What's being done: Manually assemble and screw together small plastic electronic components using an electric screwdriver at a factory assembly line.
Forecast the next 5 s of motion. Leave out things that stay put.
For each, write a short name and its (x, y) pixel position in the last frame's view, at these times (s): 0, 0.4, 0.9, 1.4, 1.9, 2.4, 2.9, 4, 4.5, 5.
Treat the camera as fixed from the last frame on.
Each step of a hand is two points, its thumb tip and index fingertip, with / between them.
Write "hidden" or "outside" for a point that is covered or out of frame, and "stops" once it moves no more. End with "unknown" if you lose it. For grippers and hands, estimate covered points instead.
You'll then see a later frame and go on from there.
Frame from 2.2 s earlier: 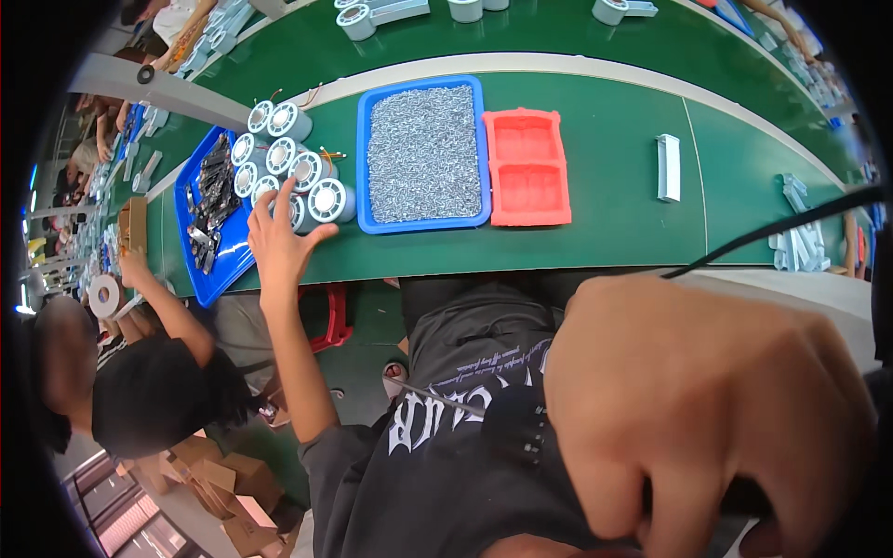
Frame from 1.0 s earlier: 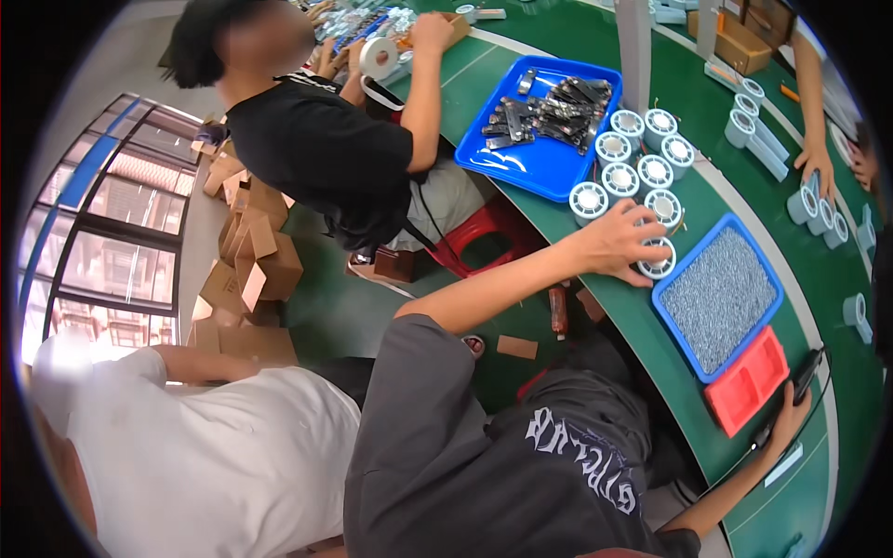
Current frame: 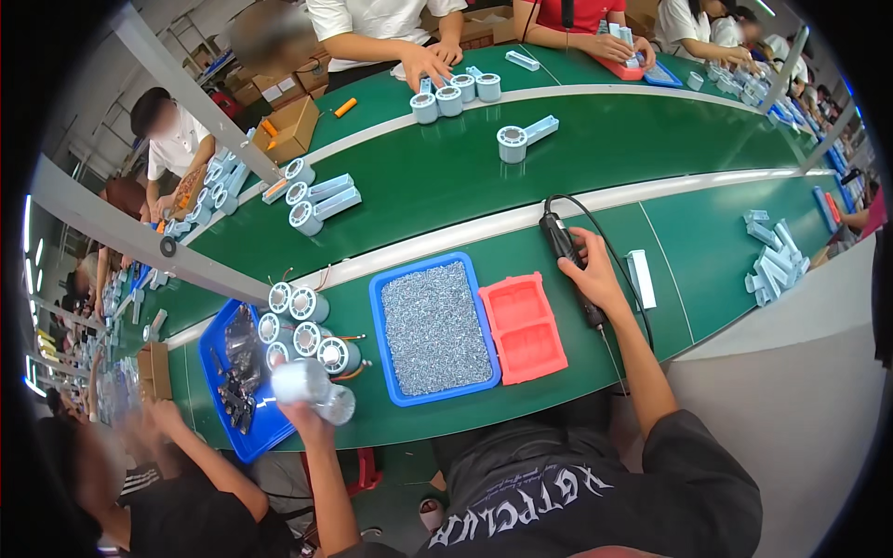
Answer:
black electric screwdriver: (572, 268) (588, 247) stops
light blue cylindrical fan head: (332, 403) (431, 326) (605, 211) (533, 269) (534, 293) (534, 301) (543, 281) (543, 281) (543, 281) (535, 288)
light blue cylindrical fan head: (299, 381) (401, 319) (542, 338) (536, 357) (550, 342) (550, 349) (549, 348) (560, 341) stops
light blue fan handle: (642, 279) (642, 279) (642, 279) (642, 279) (642, 279) (642, 279) (656, 269) (605, 261) (608, 279) (571, 296)
left hand: (305, 410)/(282, 357) (441, 370)/(393, 270) (560, 341)/(563, 324) (533, 378)/(538, 346) (545, 367)/(551, 338) (541, 373)/(544, 337) (537, 372)/(533, 332) (557, 314)/(565, 294) (559, 314)/(561, 301) (536, 315)/(536, 279)
right hand: (564, 262)/(572, 230) (535, 294)/(525, 245) (627, 203)/(595, 192) (532, 293)/(516, 247) (545, 317)/(516, 283) (549, 317)/(520, 285) (664, 280)/(666, 254) (603, 270)/(594, 238) (590, 316)/(593, 263) (562, 321)/(553, 288)

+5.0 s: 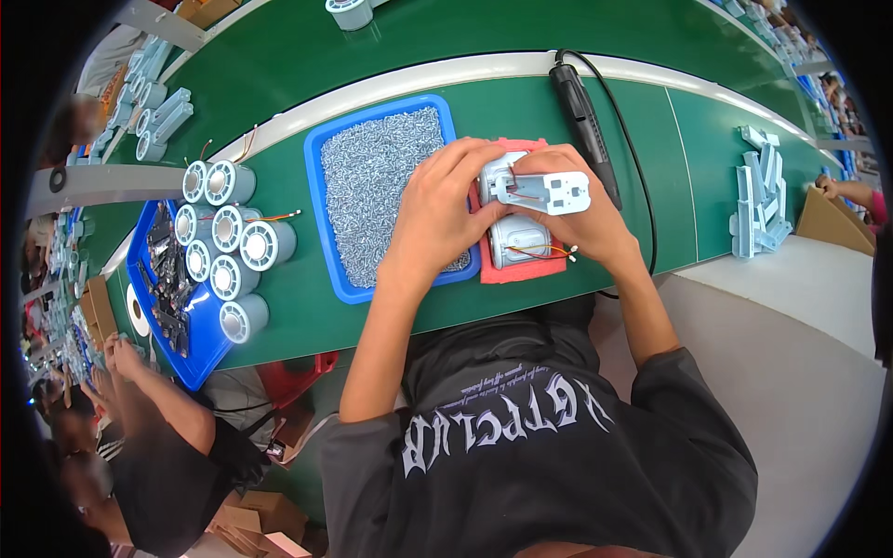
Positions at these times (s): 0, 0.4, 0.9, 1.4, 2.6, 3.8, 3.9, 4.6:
light blue cylindrical fan head: (501, 179) (494, 168) (498, 179) (526, 176) (501, 180) stops
light blue cylindrical fan head: (520, 240) (520, 240) (520, 240) (520, 240) (520, 240) (515, 244) (512, 245) (499, 250)
light blue fan handle: (547, 191) (524, 143) (508, 150) (515, 154) (529, 152) stops
light blue fan handle: hidden hidden hidden hidden (683, 127) (546, 281) (545, 279) (503, 264)
left hand: (497, 200)/(501, 157) (493, 199)/(489, 156) (513, 205)/(495, 163) (500, 202)/(488, 159) (534, 262)/(537, 248) (516, 265)/(512, 234) (514, 264)/(511, 231) (518, 263)/(511, 225)
right hand: (528, 212)/(524, 172) (530, 179)/(518, 142) (523, 184)/(518, 151) (720, 72)/(721, 62) (652, 126)/(669, 108) (530, 272)/(527, 236) (532, 271)/(527, 236) (545, 258)/(528, 230)

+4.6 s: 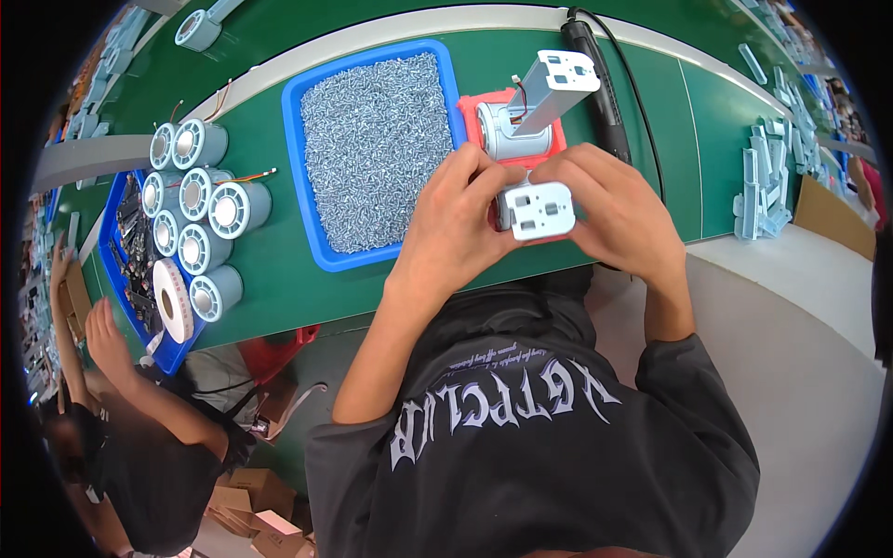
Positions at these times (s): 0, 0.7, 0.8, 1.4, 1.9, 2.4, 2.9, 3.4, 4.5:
black electric screwdriver: (603, 100) (603, 100) (603, 100) (765, 137) (867, 303) (831, 264) (831, 275) (781, 309) (804, 262)
light blue fan handle: (537, 211) (571, 212) stops
left hand: (528, 226)/(522, 182) (533, 231)/(527, 181) (526, 233)/(518, 182) (410, 187)/(411, 180) (429, 185)/(424, 181) (543, 231)/(542, 216) (554, 239)/(563, 223) (408, 209)/(410, 202) (467, 201)/(480, 188)
right hand: (559, 220)/(544, 186) (557, 217)/(549, 188) (574, 190)/(569, 156) (758, 155)/(763, 75) unknown

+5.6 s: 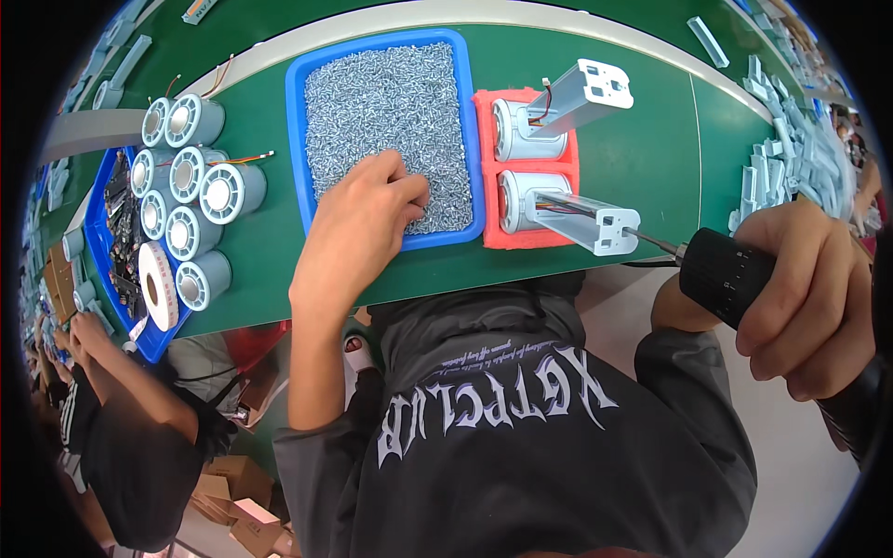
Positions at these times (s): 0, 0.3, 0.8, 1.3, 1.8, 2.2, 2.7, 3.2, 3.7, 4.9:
black electric screwdriver: (788, 314) (784, 303) (775, 267) (812, 283) (812, 294) (784, 308) (818, 285) (806, 318) (779, 326) (870, 209)
left hand: (408, 206)/(413, 197) (406, 195)/(407, 187) (513, 201)/(523, 190) (527, 215)/(539, 203) (537, 229)/(551, 220) (412, 211)/(422, 192) (538, 240)/(546, 222) (530, 223)/(533, 211) (414, 205)/(414, 198) (521, 159)/(525, 141)

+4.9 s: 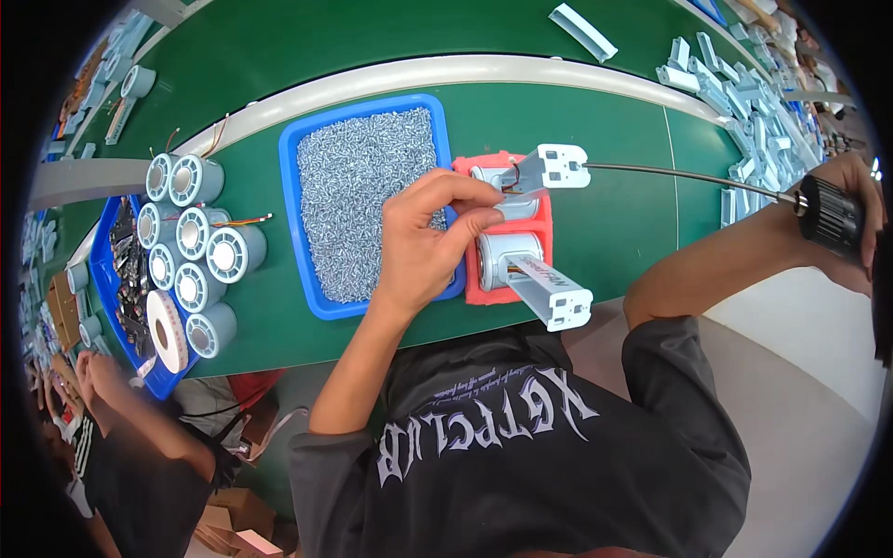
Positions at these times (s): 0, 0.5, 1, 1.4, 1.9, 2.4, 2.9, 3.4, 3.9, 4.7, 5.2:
black electric screwdriver: (844, 226) (836, 230) (797, 224) (794, 228) (794, 234) (784, 231) (766, 239) (759, 233) (797, 255) (794, 242) (793, 239)
light blue fan handle: (583, 33) (583, 33) (583, 33) (583, 33) (583, 33) (541, 32) (543, 133) stops
left hand: (493, 223)/(496, 208) (509, 213)/(516, 195) (510, 215)/(524, 197) (510, 209)/(529, 194) (518, 209)/(529, 202) (535, 41)/(532, 26) (418, 138)/(435, 109) (378, 198)/(392, 183) (499, 208)/(509, 197) (497, 208)/(508, 196) (506, 211)/(513, 196)

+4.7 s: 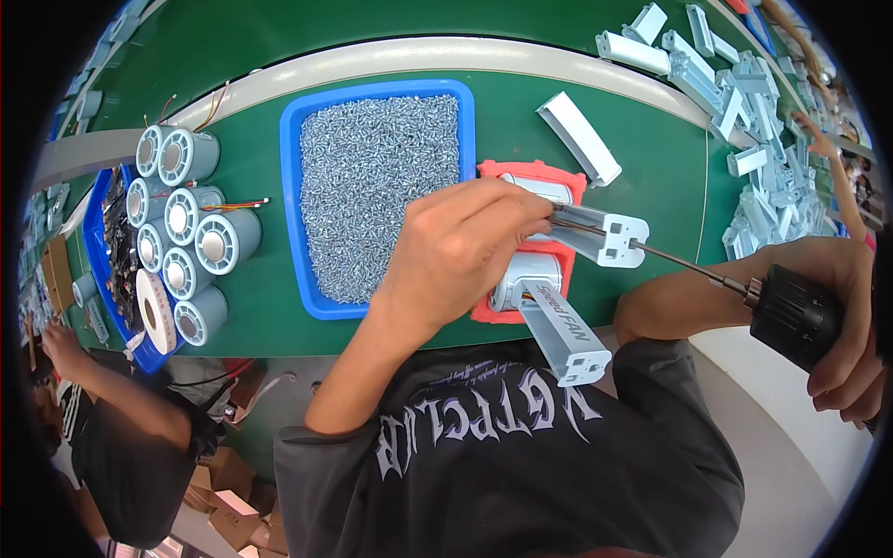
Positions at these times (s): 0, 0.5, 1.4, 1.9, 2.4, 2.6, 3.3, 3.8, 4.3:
black electric screwdriver: (820, 335) (822, 340) (792, 332) (799, 301) (806, 308) (799, 306) (828, 300) (831, 321) (854, 342)
bunch of light blue fan handles: (687, 63) (687, 63) (687, 63) (687, 63) (687, 63) (687, 63) (687, 63) (687, 63) (657, 49)
left hand: (521, 222)/(536, 214) (530, 227)/(542, 215) (412, 226)/(407, 226) (458, 197)/(461, 189) (492, 216)/(507, 194) (511, 218)/(526, 197) (524, 222)/(537, 209) (531, 232)/(545, 227) (548, 61)/outside

